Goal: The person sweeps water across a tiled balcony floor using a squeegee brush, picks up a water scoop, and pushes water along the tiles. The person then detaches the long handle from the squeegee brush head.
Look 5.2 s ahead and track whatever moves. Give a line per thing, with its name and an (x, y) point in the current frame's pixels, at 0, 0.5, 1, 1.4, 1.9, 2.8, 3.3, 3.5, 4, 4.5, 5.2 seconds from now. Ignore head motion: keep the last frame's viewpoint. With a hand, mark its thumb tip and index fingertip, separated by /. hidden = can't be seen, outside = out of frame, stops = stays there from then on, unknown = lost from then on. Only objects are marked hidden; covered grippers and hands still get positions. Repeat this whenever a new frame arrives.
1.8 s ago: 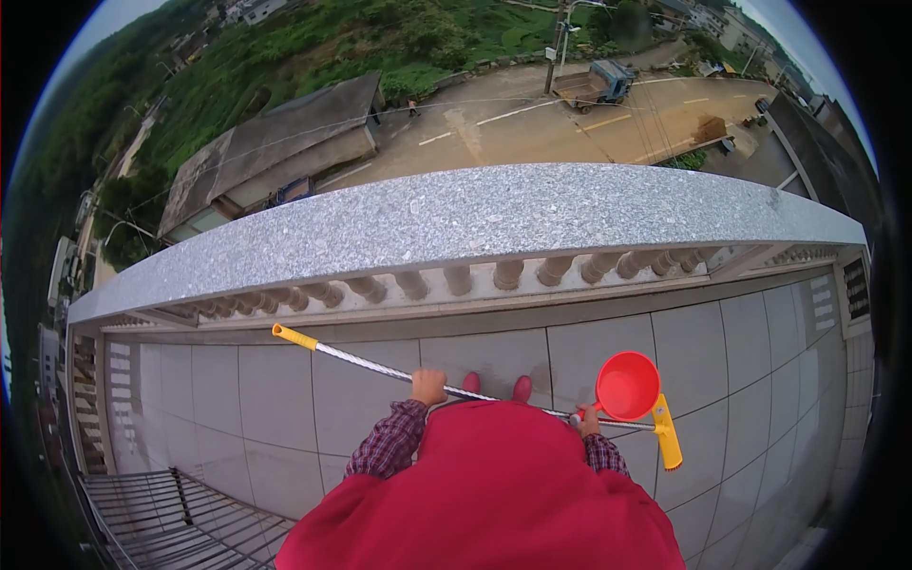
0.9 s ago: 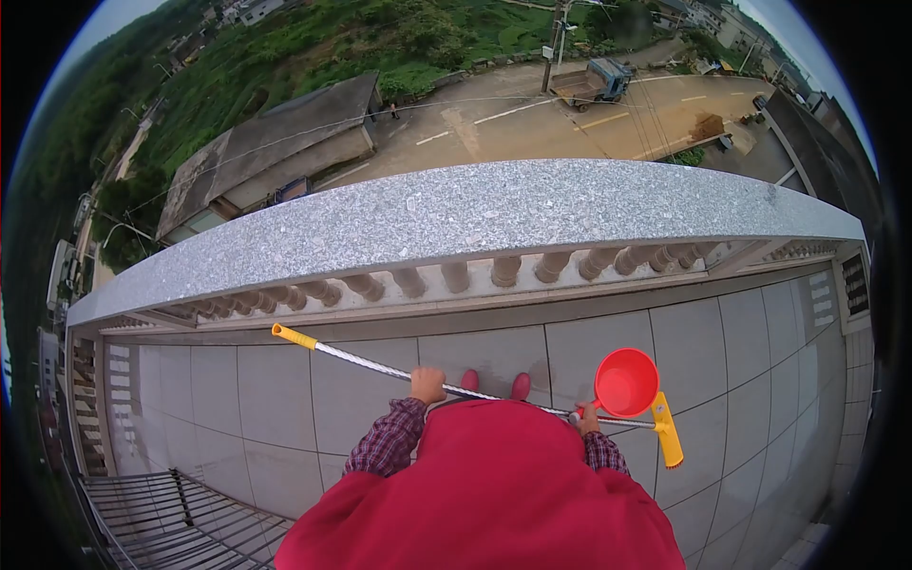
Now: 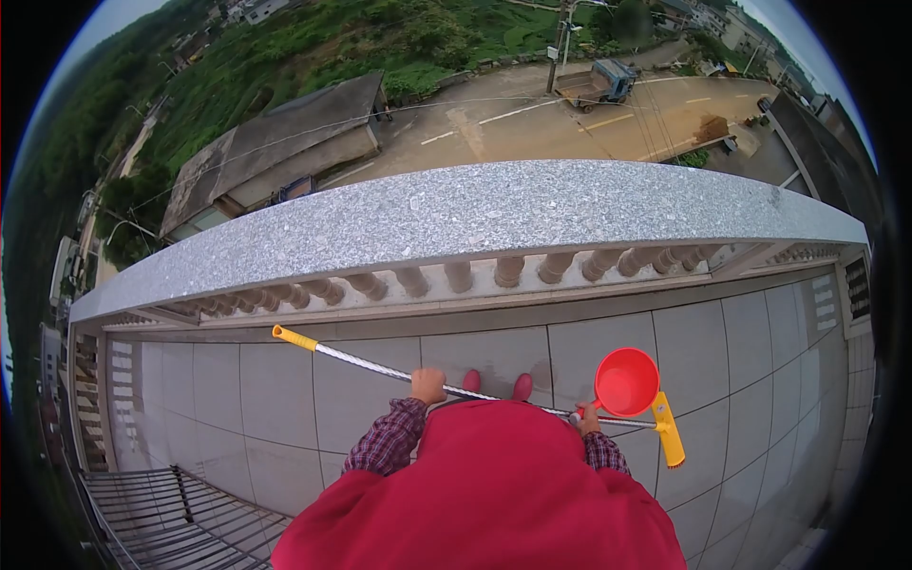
long-handled yellow squeegee brush: (477, 396) (478, 395) (478, 396) (480, 397) (473, 393) (401, 363) (409, 369) (408, 369) (410, 365) (418, 376) (470, 389)
left hand: (437, 391)/(438, 387) (439, 390)/(438, 386) (438, 392)/(438, 389) (439, 392)/(438, 388) (472, 383)/(468, 376) unknown

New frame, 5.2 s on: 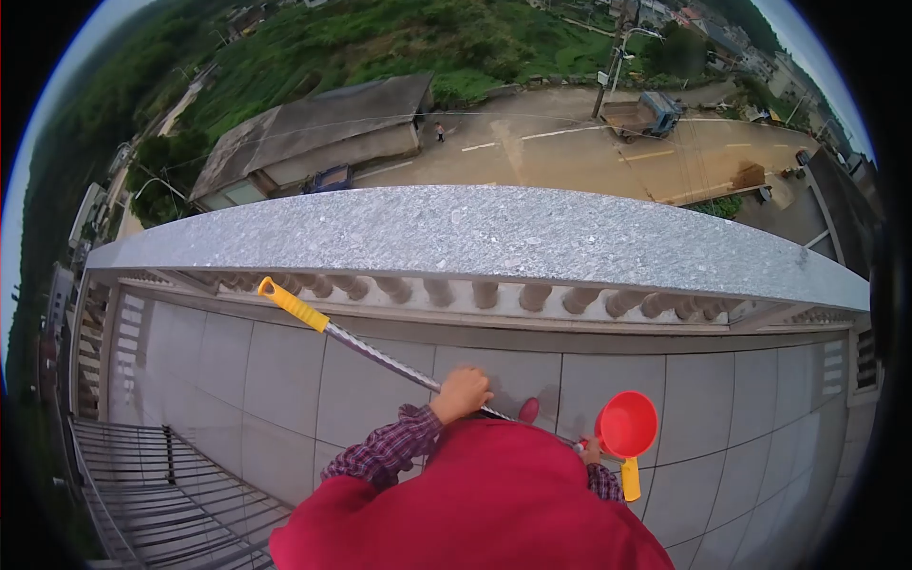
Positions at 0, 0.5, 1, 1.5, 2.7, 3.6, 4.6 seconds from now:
long-handled yellow squeegee brush: (482, 409) (452, 399) (445, 395) (498, 409) (386, 442) (429, 491) (442, 472)
red plastic water scoop: (627, 425) (631, 418) (628, 415) (630, 408) (610, 447) (656, 426) (595, 354)
left hand: (496, 395)/(487, 388) (494, 412)/(491, 407) (491, 415)/(484, 408) (486, 412)/(482, 403) (427, 436)/(415, 440) (453, 479)/(448, 477) (466, 450)/(461, 454)
right hand: (576, 448)/(583, 434) (573, 442)/(582, 429) (571, 443)/(578, 431) (573, 428)/(577, 422) (572, 427)/(573, 434) (601, 438)/(605, 440) (593, 404)/(599, 398)

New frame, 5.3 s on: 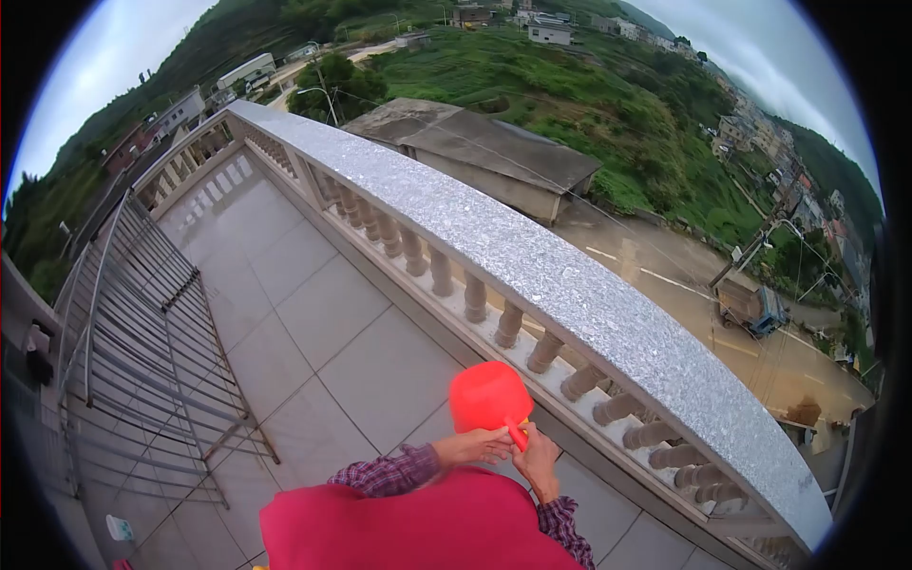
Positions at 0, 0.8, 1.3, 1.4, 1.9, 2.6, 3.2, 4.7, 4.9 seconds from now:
long-handled yellow squeegee brush: (458, 436) (526, 399) (521, 393) (522, 392) (525, 392) (537, 399) (564, 408) (592, 453) (590, 452)
red plastic water scoop: (490, 400) (475, 378) (462, 376) (463, 372) (466, 341) (476, 346) (488, 341) (569, 380) (581, 379)
left hand: (505, 435)/(514, 439) (512, 407)/(511, 409) (506, 403)/(506, 406) (508, 402)/(509, 406) (521, 407)/(523, 400) (526, 410)/(529, 404) (535, 414)/(536, 403) (574, 458)/(578, 453) (577, 456)/(581, 453)
right hand: (516, 445)/(523, 427) (527, 441)/(541, 422) (530, 433)/(541, 422) (534, 429)/(542, 421) (551, 429)/(549, 424) (555, 438)/(556, 426) (565, 437)/(555, 433) (581, 497)/(576, 490) (571, 495)/(581, 489)

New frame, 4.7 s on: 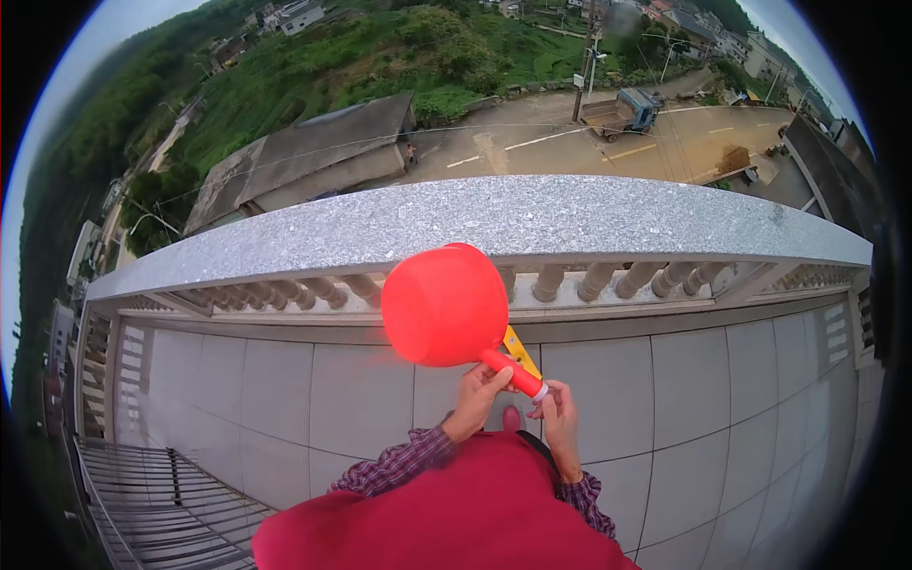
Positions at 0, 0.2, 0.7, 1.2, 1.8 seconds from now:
long-handled yellow squeegee brush: (520, 352) (517, 353) (491, 348) (529, 362) (565, 405)
red plastic water scoop: (446, 308) (458, 298) (469, 279) (504, 280) (547, 314)
left hand: (505, 369)/(509, 361) (506, 366)/(512, 358) (479, 365)/(489, 354) (491, 372)/(499, 369) (530, 409)/(534, 405)
right hand: (545, 395)/(539, 391) (533, 400)/(539, 388) (508, 393)/(497, 386) (487, 410)/(493, 406) (519, 436)/(547, 422)

